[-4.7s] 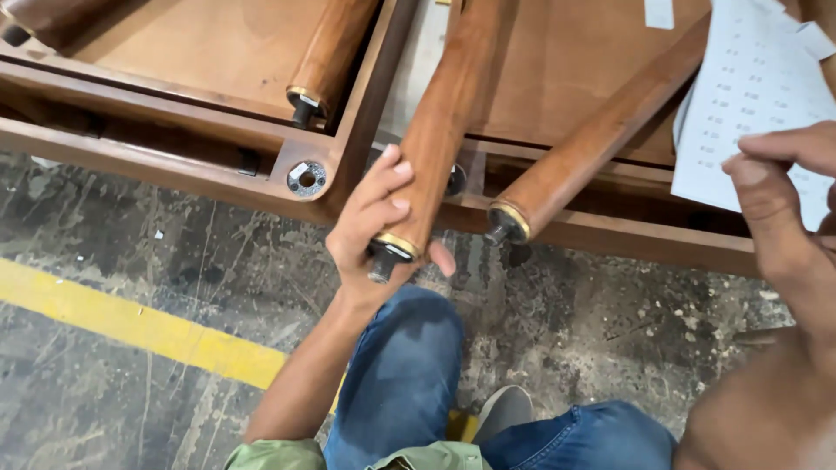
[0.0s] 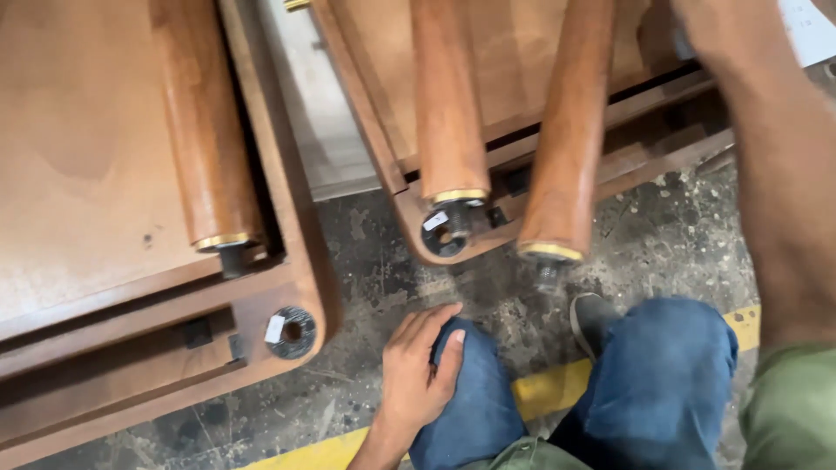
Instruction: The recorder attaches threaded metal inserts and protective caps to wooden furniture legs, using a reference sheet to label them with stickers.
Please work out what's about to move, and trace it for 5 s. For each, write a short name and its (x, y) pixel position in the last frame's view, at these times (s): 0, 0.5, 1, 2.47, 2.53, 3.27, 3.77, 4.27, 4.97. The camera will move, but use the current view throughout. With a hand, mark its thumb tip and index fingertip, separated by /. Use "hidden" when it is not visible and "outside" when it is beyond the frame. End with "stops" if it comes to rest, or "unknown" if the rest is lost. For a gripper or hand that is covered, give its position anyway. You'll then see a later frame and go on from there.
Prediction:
white printed label sheets: hidden (696, 81) (653, 83) stops
left hand: (459, 333)/(457, 305) (491, 334)/(480, 312) (517, 324)/(507, 311) (526, 321)/(512, 310) (523, 324)/(507, 313) (436, 388)/(407, 375) (455, 355)/(438, 349) (477, 325)/(459, 336) (526, 328)/(506, 324)

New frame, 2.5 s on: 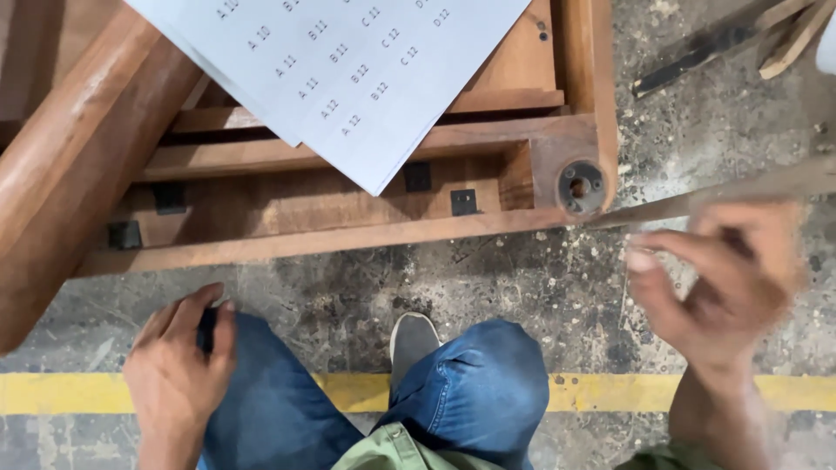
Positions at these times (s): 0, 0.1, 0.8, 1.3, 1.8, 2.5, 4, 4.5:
left hand: (224, 305)/(215, 288) (222, 307)/(213, 289) (185, 342)/(163, 319) (215, 314)/(201, 303) (225, 292)/(203, 297) (201, 313)/(194, 301) (213, 347)/(199, 330) (221, 388)/(232, 367)
right hand: (609, 262)/(632, 242) (637, 265)/(660, 244) (569, 363)/(557, 357) (533, 270)/(585, 198) (545, 240)/(609, 202) (502, 248)/(522, 179) (622, 265)/(670, 232) (526, 335)/(499, 324)

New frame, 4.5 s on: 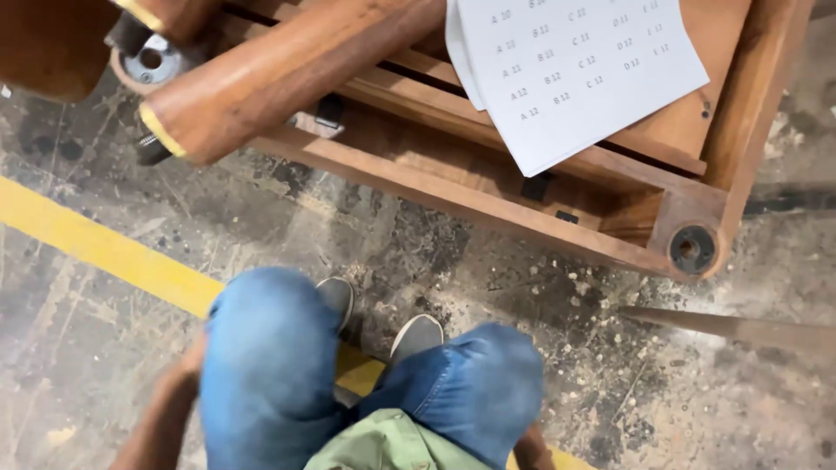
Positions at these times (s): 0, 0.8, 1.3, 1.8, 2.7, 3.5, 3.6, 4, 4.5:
white printed label sheets: (575, 59) (575, 59) (557, 5) (522, 68) (561, 96) (554, 104) (555, 102) (552, 108) (543, 101)
left hand: (225, 323)/(240, 309) (403, 262)/(364, 280) (373, 108)/(386, 112) (467, 113)/(484, 82) (470, 101)/(494, 102) (457, 93)/(477, 76) stops
right hand: (520, 399)/(496, 377) (548, 282)/(568, 246) (468, 89)/outside (486, 201)/(499, 157) (501, 57)/(489, 10) (532, 95)/(520, 52) (534, 95)/(523, 54) (540, 107)/(531, 67) (524, 83)/(521, 34)

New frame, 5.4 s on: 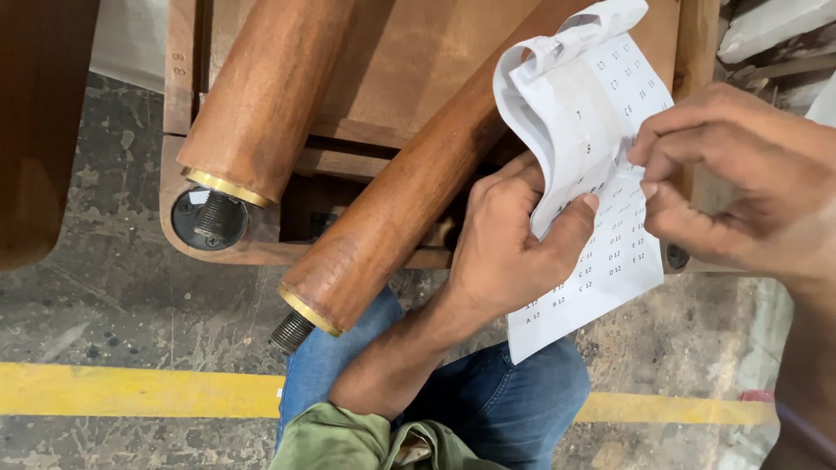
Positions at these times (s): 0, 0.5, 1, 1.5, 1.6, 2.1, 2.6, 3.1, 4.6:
white printed label sheets: (594, 163) (577, 169) (588, 192) (525, 173) stops
small white label sticker: hidden (678, 180) (764, 244) (733, 334) (724, 336) (728, 286) (685, 260) (679, 254) hidden
left hand: (586, 200)/(592, 169) (577, 180)/(581, 148) (638, 228)/(595, 139) (716, 355)/(726, 336) (705, 349)/(715, 335) (610, 451)/(627, 433) (588, 429)/(599, 413) (579, 442)/(591, 429) (566, 459)/(589, 435)
right hand: (643, 187)/(655, 167) (697, 185)/(723, 150) (774, 253)/(796, 249) (738, 332)/(737, 330) (734, 341)/(735, 335) (748, 295)/(745, 277) (701, 265)/(702, 259) (698, 260)/(697, 257) (682, 257)/(698, 239)

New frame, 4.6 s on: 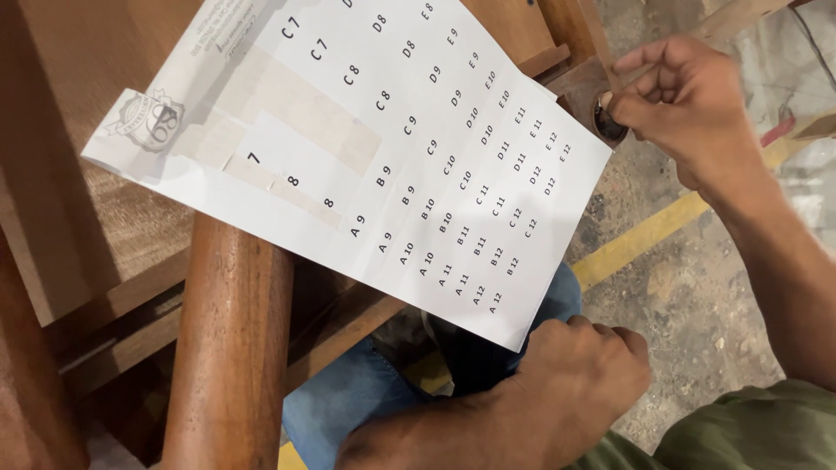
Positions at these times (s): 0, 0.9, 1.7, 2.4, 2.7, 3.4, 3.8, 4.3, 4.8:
left hand: (597, 376)/(608, 340) (589, 382)/(601, 349) (586, 387)/(596, 343) (591, 381)/(594, 353) (595, 388)/(597, 375) (580, 401)/(592, 382) (570, 403)/(587, 375) (568, 407)/(586, 381) (570, 409)/(579, 406)
right hand: (615, 101)/(622, 69) (626, 93)/(647, 83) (625, 134)/(610, 109) (629, 148)/(618, 105) (631, 142)/(596, 102) (616, 141)/(592, 104) (601, 139)/(598, 99) (611, 141)/(593, 92) (606, 140)/(596, 92)

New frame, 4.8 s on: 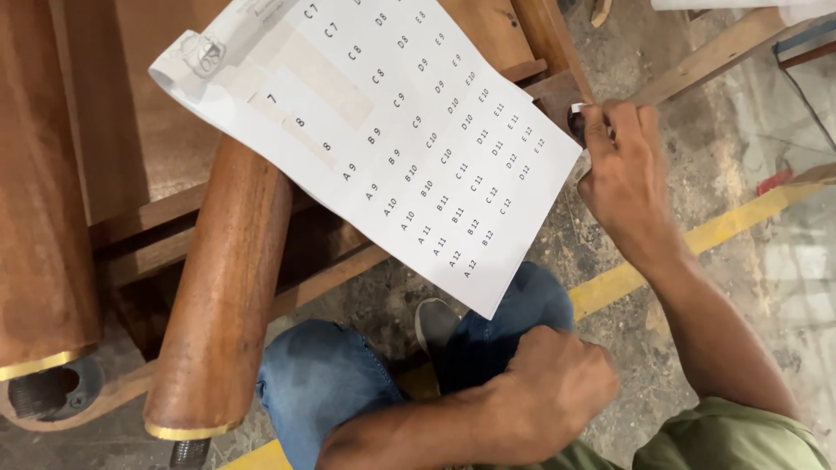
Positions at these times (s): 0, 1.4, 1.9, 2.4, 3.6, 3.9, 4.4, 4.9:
white printed label sheets: (376, 115) (376, 115) (376, 115) (376, 115) (376, 115) (376, 115) (376, 115) (438, 115)
small white label sticker: (577, 107) (613, 121) stops
left hand: (558, 402)/(568, 400) (579, 368)/(572, 371) (549, 288)/(549, 283) (512, 274)/(516, 266) (500, 323)/(503, 311) (481, 387)/(484, 369) (431, 312)/(362, 281) (440, 205)/(340, 124)
right hand: (598, 152)/(587, 107) (626, 170)/(598, 120) (611, 215)/(612, 190) (611, 214)/(612, 198) (648, 197)/(660, 191) (660, 206)/(672, 199) (658, 183)/(655, 168) (434, 102)/(419, 94)

